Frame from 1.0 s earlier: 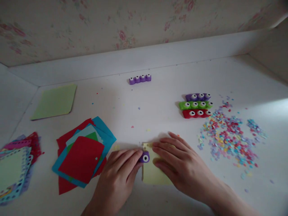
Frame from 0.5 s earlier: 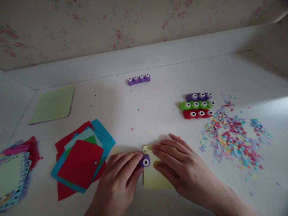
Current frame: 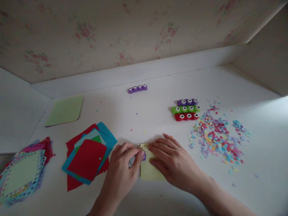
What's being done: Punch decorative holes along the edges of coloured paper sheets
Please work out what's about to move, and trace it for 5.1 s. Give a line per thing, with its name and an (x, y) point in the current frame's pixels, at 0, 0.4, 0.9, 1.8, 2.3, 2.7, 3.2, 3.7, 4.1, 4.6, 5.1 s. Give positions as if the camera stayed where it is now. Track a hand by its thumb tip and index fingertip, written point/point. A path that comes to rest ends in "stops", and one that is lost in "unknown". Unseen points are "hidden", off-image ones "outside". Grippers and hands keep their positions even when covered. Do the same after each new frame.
left hand: (142, 152)/(142, 155) (140, 151)/(140, 155) (140, 152)/(141, 154) (139, 152)/(141, 156) (143, 156)/(144, 150) (143, 154)/(144, 151) (144, 155)/(145, 154) (144, 153)/(141, 158) (146, 155)/(142, 158) (141, 159)/(143, 153) (142, 162)/(146, 157)
right hand: (153, 160)/(146, 150) (152, 164)/(147, 154) (151, 167)/(147, 158) (151, 167)/(148, 159) (152, 162)/(149, 155) (153, 160)/(149, 152) (153, 160)/(149, 152) (153, 159)/(148, 151) (153, 161)/(149, 153) stops

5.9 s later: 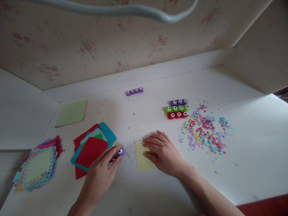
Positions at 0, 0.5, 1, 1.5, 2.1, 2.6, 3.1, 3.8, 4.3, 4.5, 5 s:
yellow paper sheet: (146, 156) (146, 156) (146, 156) (146, 156) (146, 156) (146, 156) (146, 156) (146, 156) (146, 156) (152, 148) (150, 144)
purple craft punch: (121, 152) (129, 171) (128, 174) (125, 183) (146, 136) (167, 104) stops
purple craft punch: (141, 90) (141, 90) (141, 90) (141, 90) (141, 90) (141, 90) (141, 90) (142, 91) (130, 142) stops
left hand: (121, 156)/(121, 148) (128, 178)/(129, 165) (126, 182)/(128, 172) (125, 186)/(123, 171) (125, 186)/(128, 177) (132, 187)/(138, 175) (133, 188)/(139, 175) (133, 186)/(139, 172) (135, 160)/(141, 155) (132, 148)/(129, 137) (130, 147)/(129, 140)
right hand: (145, 154)/(143, 147) (144, 157)/(142, 143) (146, 155)/(142, 143) (127, 196)/(114, 189) (149, 138)/(145, 136) (167, 104)/(169, 105) (156, 104)/(156, 103) (139, 94)/(138, 92) (137, 143)/(131, 131) (152, 143)/(153, 129) (151, 141)/(155, 129)

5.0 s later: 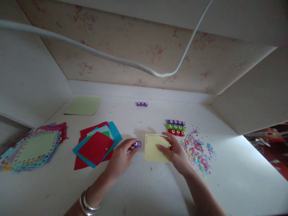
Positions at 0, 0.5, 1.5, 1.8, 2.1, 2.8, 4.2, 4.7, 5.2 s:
yellow paper sheet: (157, 148) (153, 148) (151, 152) stops
purple craft punch: (138, 144) (138, 145) (140, 149) (140, 151) (140, 151) (140, 148) (137, 151) (136, 150) (133, 154)
left hand: (137, 148)/(138, 141) (137, 149)/(138, 142) (140, 153)/(142, 146) (139, 154)/(139, 146) (139, 153)/(140, 148) (141, 150)/(141, 144) (138, 148)/(138, 146) (136, 154)/(136, 147) (132, 158)/(133, 151)
right hand: (159, 145)/(161, 137) (154, 145)/(156, 138) (153, 149)/(154, 138) (153, 154)/(149, 143) (150, 155)/(148, 144) (150, 156)/(148, 144) (151, 156)/(149, 148) (151, 157)/(149, 148) (153, 153)/(150, 147)

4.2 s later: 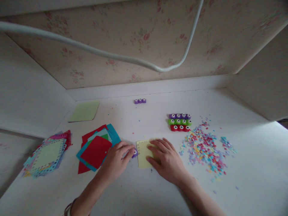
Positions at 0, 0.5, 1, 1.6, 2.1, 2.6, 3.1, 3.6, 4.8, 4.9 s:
yellow paper sheet: (148, 154) (148, 154) (148, 154) (148, 154) (148, 154) (148, 154) (150, 150) (155, 142) (150, 152) (150, 153)
purple craft punch: (135, 153) (133, 152) (130, 157) (149, 138) (185, 112) stops
purple craft punch: (136, 101) (136, 101) (136, 101) (136, 101) (136, 101) (136, 101) (136, 101) (133, 105) (136, 150) (137, 152)
left hand: (134, 150)/(136, 147) (134, 156)/(134, 149) (129, 161)/(129, 153) (131, 169)/(134, 162) (136, 175)/(142, 169) (136, 173)/(141, 165) (135, 124)/(137, 120) (128, 109)/(135, 105) (132, 153)/(136, 146) (133, 154)/(137, 147)
right hand: (150, 157)/(147, 149) (149, 159)/(147, 149) (149, 155)/(147, 148) (151, 139)/(149, 136) (185, 111)/(186, 111) (152, 144)/(152, 133) (155, 143)/(154, 140) (161, 139)/(160, 136) (153, 149)/(152, 144) (152, 150)/(150, 145)

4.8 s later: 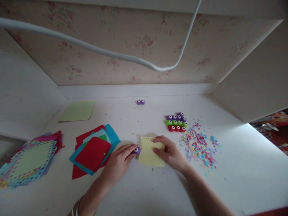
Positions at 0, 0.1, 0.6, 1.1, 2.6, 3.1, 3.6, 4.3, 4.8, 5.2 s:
purple craft punch: (137, 151) (138, 152) (139, 152) (140, 152) (137, 154) (135, 155) (168, 118) (173, 115) (175, 114) (175, 114)
purple craft punch: (143, 103) (143, 103) (143, 103) (143, 103) (143, 103) (143, 103) (143, 103) (143, 103) (143, 104) (134, 146)
left hand: (134, 153)/(138, 146) (135, 154)/(139, 147) (137, 156)/(139, 149) (137, 156)/(140, 149) (136, 148)/(138, 146) (134, 160)/(134, 148) (137, 153)/(137, 146) (135, 152)/(138, 150) (129, 151)/(135, 147) (132, 151)/(132, 140)
right hand: (155, 148)/(153, 143) (154, 149)/(152, 144) (152, 154)/(148, 145) (151, 154)/(146, 145) (152, 155)/(148, 148) (151, 157)/(146, 146) (170, 120)/(168, 119) (164, 113)/(162, 113) (141, 105)/(140, 103) (134, 147)/(128, 136)

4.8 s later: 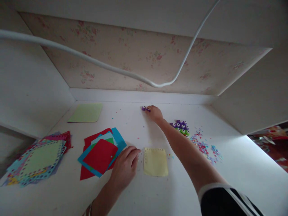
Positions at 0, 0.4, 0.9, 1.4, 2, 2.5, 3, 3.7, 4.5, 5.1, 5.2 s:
yellow paper sheet: (156, 162) (156, 162) (160, 161) (160, 156) (160, 156) (157, 158) (155, 160) stops
purple craft punch: (148, 110) (139, 150) (141, 155) (144, 155) (144, 156) (146, 159) (147, 161) (147, 162) (147, 162) (148, 164) (148, 165)
left hand: (137, 154)/(142, 151) (139, 155)/(139, 145) (142, 157)/(144, 152) (143, 158)/(144, 151) (143, 159)/(146, 152) (146, 162)/(148, 154) (146, 164)/(148, 158) (145, 163)/(148, 159) (146, 164)/(147, 157) (150, 159)/(147, 161) (150, 159)/(146, 163)
right hand: (147, 111)/(146, 109) (141, 151)/(136, 140) (162, 160)/(161, 153) (160, 152)/(162, 142) (160, 153)/(162, 142) (158, 154)/(159, 143) (158, 162)/(154, 151) stops

